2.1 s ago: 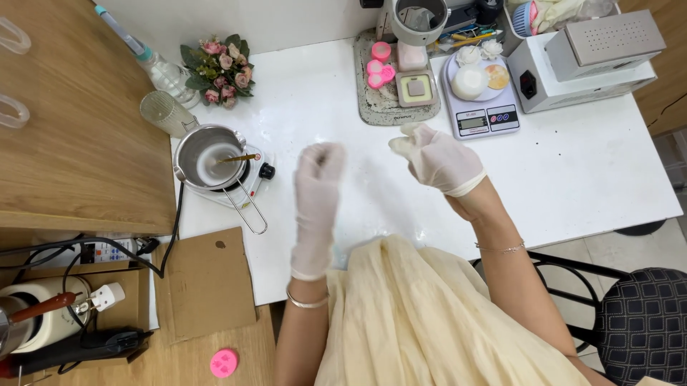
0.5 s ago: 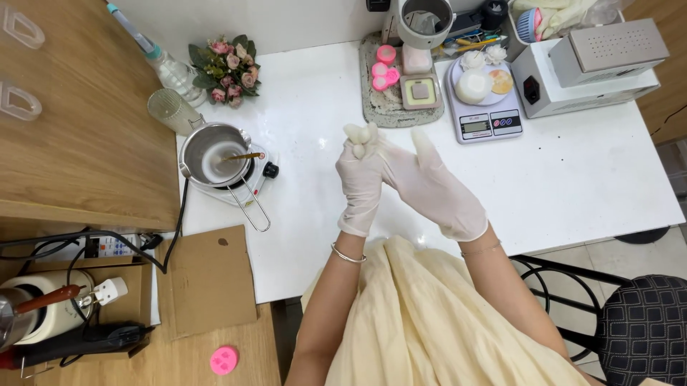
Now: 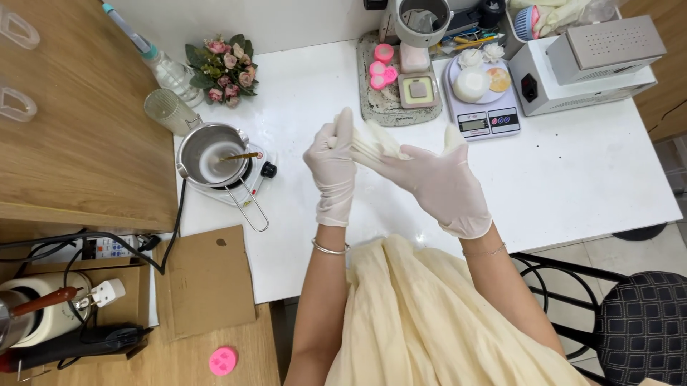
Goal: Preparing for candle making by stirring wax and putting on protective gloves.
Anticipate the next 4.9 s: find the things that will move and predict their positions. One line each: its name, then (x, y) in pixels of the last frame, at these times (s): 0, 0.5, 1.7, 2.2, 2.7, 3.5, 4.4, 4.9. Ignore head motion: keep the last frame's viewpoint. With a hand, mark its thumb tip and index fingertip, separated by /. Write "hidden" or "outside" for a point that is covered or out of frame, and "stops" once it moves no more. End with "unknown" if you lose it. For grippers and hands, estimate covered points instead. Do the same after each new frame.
left hand: (350, 119)/(350, 142) (326, 116)/(336, 142) (404, 147)/(409, 154) (396, 153)/(395, 158) (434, 144)/(453, 132) (392, 139)/(404, 142) (418, 102)/(411, 93) (387, 102)/(395, 100)
right hand: (449, 143)/(400, 144) (403, 171)/(381, 148) (416, 162)/(398, 140) (432, 144)/(420, 124) (440, 158)/(420, 120) (453, 135)/(467, 112) (549, 123)/(465, 111) (509, 114)/(478, 131)

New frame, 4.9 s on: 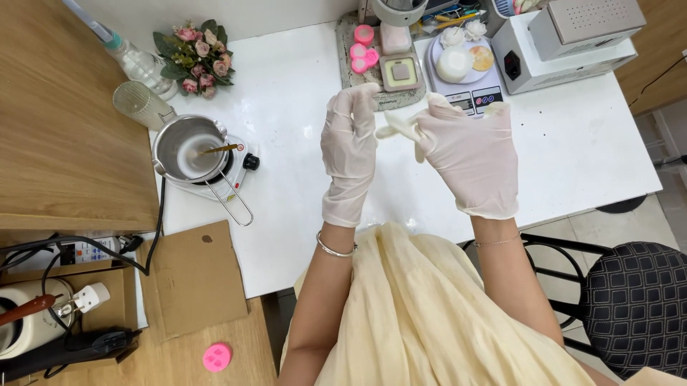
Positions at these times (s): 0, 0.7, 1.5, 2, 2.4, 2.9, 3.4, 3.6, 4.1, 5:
left hand: (365, 94)/(373, 91) (400, 89)/(399, 90) (354, 97)/(399, 108) (391, 41)/(406, 43) outside/(356, 9) (405, 61)/(410, 82) (426, 89)/(426, 89) (429, 60)/(427, 57) (430, 21)/(420, 14) (450, 197)/(438, 197)
right hand: (492, 104)/(461, 123) (444, 149)/(415, 113) (370, 163)/(389, 134) (347, 165)/(359, 112) (365, 150)/(389, 114) (364, 147)/(371, 107) (358, 173)/(361, 143) (357, 177)/(356, 143) (363, 153)/(377, 119) (392, 100)/(399, 69)

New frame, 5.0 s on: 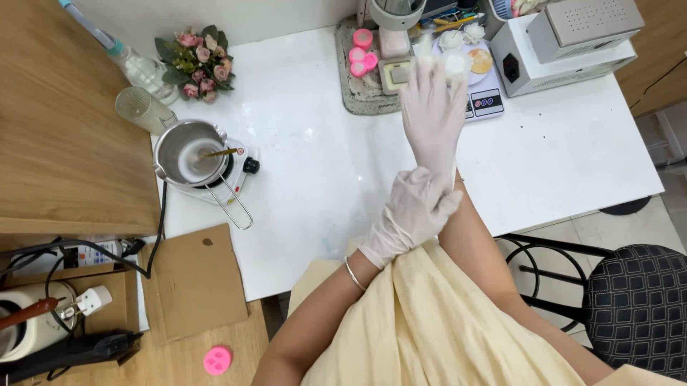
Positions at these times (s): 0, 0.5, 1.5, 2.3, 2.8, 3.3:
left hand: (454, 193)/(442, 192) (433, 179)/(415, 152) (469, 198)/(461, 165) (439, 200)/(429, 193) (488, 252)/(482, 241) (529, 229)/(523, 233)
right hand: (398, 98)/(404, 68) (448, 85)/(404, 75) (501, 54)/(452, 12) (462, 179)/(448, 155) (455, 213)/(465, 191) (606, 120)/(581, 105)

